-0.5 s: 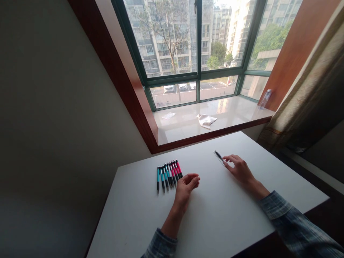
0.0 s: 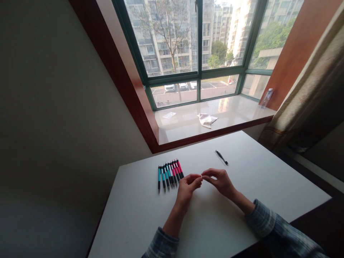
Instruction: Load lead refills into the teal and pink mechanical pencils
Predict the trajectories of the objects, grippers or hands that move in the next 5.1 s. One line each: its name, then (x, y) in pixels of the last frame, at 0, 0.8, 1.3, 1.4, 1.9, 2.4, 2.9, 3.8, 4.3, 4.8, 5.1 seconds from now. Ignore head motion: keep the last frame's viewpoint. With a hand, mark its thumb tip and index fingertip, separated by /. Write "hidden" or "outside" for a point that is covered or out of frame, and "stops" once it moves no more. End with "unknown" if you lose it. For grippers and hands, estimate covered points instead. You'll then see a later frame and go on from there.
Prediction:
teal mechanical pencil: (159, 178) (159, 178) (159, 178) (159, 178) (159, 178) (155, 182) (154, 180) (189, 183) stops
black pencil grip section: (159, 186) (159, 186) (159, 186) (159, 186) (159, 186) (154, 189) (151, 185) (193, 181) stops
left hand: (203, 178)/(202, 177) (201, 177)/(199, 174) (197, 175)/(197, 174) (188, 173)/(188, 172) (158, 189)/(153, 182) (148, 186)/(143, 180) (150, 185)/(148, 176) (197, 182)/(197, 181) stops
right hand: (202, 178)/(201, 178) (222, 157)/(218, 158) (223, 156)/(219, 156) (222, 158)/(219, 158) (220, 160)/(217, 160) (219, 160)/(218, 159) (219, 160)/(217, 159) (197, 173)/(205, 182) (197, 176)/(198, 180) (197, 176)/(196, 177) (198, 175)/(197, 174)

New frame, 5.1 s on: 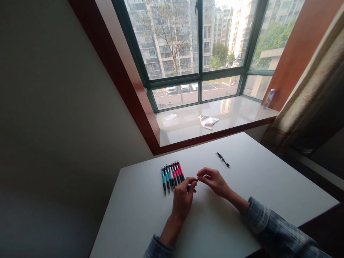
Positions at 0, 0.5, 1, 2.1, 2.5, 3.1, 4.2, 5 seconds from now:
teal mechanical pencil: (190, 186) (187, 187) (189, 185) (190, 186) (193, 185) (195, 185) (196, 188) (194, 194)
black pencil grip section: (193, 182) (191, 181) (193, 180) (197, 179) (196, 179) (197, 175) (197, 176) (194, 175)
left hand: (196, 182)/(198, 181) (193, 181)/(196, 179) (194, 183)/(197, 177) (197, 181)/(199, 182) (195, 180)/(200, 186) (196, 181)/(201, 185) (197, 181)/(202, 186) (194, 183)/(203, 191)
right hand: (198, 178)/(197, 177) (212, 156)/(207, 153) (211, 153)/(210, 153) (195, 174)/(203, 178) (196, 175)/(197, 175) (198, 176)/(196, 168) (198, 176)/(195, 166) (196, 174)/(190, 162)

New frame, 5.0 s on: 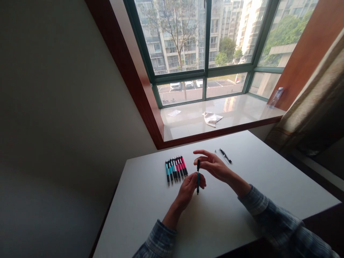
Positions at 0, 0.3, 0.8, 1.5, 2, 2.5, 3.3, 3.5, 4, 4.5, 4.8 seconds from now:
teal mechanical pencil: (198, 181) (198, 178) (192, 174) (191, 179) (192, 179) (191, 180) (189, 178) (185, 177) (186, 177) (189, 179) (190, 179)
black pencil grip section: (198, 165) (197, 159) (204, 157) (203, 170) (205, 174) (201, 175) hidden hidden hidden hidden hidden
thin refill: hidden (197, 167) (190, 165) (190, 169) (190, 170) (195, 164) (197, 177) (197, 179) (214, 164) (217, 156) (217, 156)
left hand: (197, 173)/(205, 181) (200, 175)/(204, 176) (196, 172)/(197, 173) (201, 174)/(201, 177) (204, 176)/(203, 178) (202, 174)/(204, 175) (196, 171)/(195, 183) (191, 169)/(191, 180) (193, 169)/(192, 180) (196, 171)/(194, 183) (198, 172)/(195, 183)
right hand: (200, 165)/(194, 154) (198, 160)/(192, 147) (206, 155)/(205, 145) (195, 173)/(194, 168) (192, 175)/(190, 173) (195, 165)/(194, 167) (197, 180)/(196, 179) (201, 183)/(200, 181) (220, 170)/(218, 170) (220, 162)/(218, 163) (221, 161)/(219, 162)

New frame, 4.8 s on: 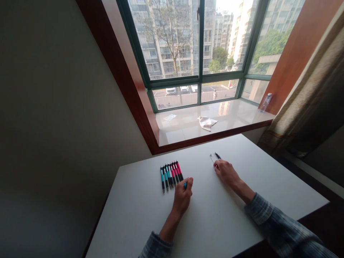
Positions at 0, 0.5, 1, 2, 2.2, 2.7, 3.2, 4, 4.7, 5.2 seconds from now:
teal mechanical pencil: (185, 186) (188, 188) (189, 189) (190, 185) (189, 184) (187, 185) (188, 186) (191, 185) (193, 181) (192, 180)
black pencil grip section: hidden hidden hidden (196, 187) (196, 187) (198, 186) (196, 187) (214, 156) (215, 159) (215, 159)
left hand: (193, 178)/(190, 190) (198, 181)/(197, 193) (198, 182)/(197, 196) (199, 183)/(196, 184) (199, 183)/(196, 184) (201, 183)/(196, 182) (202, 187)/(198, 185) (194, 182)/(196, 182) (199, 182)/(201, 183) (196, 180)/(200, 184)
right hand: (216, 166)/(214, 167) (197, 190)/(192, 179) (199, 188)/(195, 180) (214, 160)/(210, 157) (214, 159)/(210, 157) (207, 181)/(200, 170) (199, 198)/(189, 187) (215, 160)/(209, 146) (201, 178)/(198, 174) (197, 181)/(199, 181)

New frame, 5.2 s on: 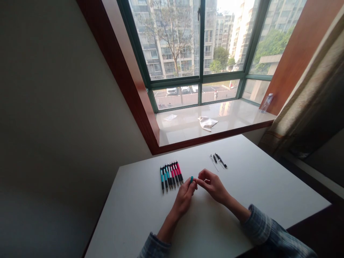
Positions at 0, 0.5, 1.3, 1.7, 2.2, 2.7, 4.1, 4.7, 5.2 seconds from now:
teal mechanical pencil: (191, 181) (187, 181) (194, 175) (195, 173) (219, 154) (218, 157) (219, 165) stops
left hand: (196, 181)/(199, 185) (190, 176)/(192, 172) (191, 179)/(189, 177) (192, 180)/(190, 178) (192, 181)/(190, 179) (192, 181)/(190, 179) (193, 181)/(190, 180) (193, 181)/(191, 180) (197, 184)/(195, 182)
right hand: (196, 182)/(199, 181) (189, 194)/(192, 189) (199, 171)/(198, 171) (201, 166)/(199, 166) (222, 155)/(222, 154) (221, 158)/(220, 157) (222, 169)/(219, 166) (221, 170)/(218, 168) (204, 181)/(202, 178)

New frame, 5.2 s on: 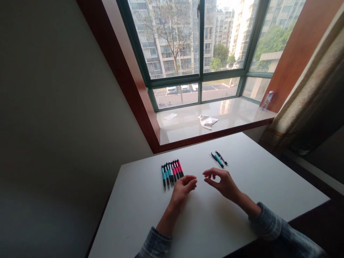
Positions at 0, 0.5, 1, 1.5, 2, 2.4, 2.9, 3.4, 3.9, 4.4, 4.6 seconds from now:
pink mechanical pencil: (181, 168) (181, 168) (181, 168) (181, 168) (181, 170) (185, 167) (199, 160) (189, 175) (192, 173) stops
left hand: (199, 180)/(197, 179) (198, 180)/(196, 174) (199, 181)/(197, 177) (199, 181)/(199, 181) (197, 185)/(200, 197) (199, 185)/(201, 195) (190, 175)/(191, 179) (192, 175)/(193, 171) (192, 174)/(195, 174) (191, 174)/(195, 178) (192, 175)/(194, 180)
right hand: (206, 178)/(204, 175) (209, 166)/(208, 167) (219, 160)/(217, 161) (214, 161)/(212, 161) (189, 176)/(184, 177) (191, 175)/(185, 176) (198, 160)/(197, 159) (194, 167)/(195, 168) (195, 165)/(198, 171) (195, 167)/(193, 168) (195, 168)/(193, 165)

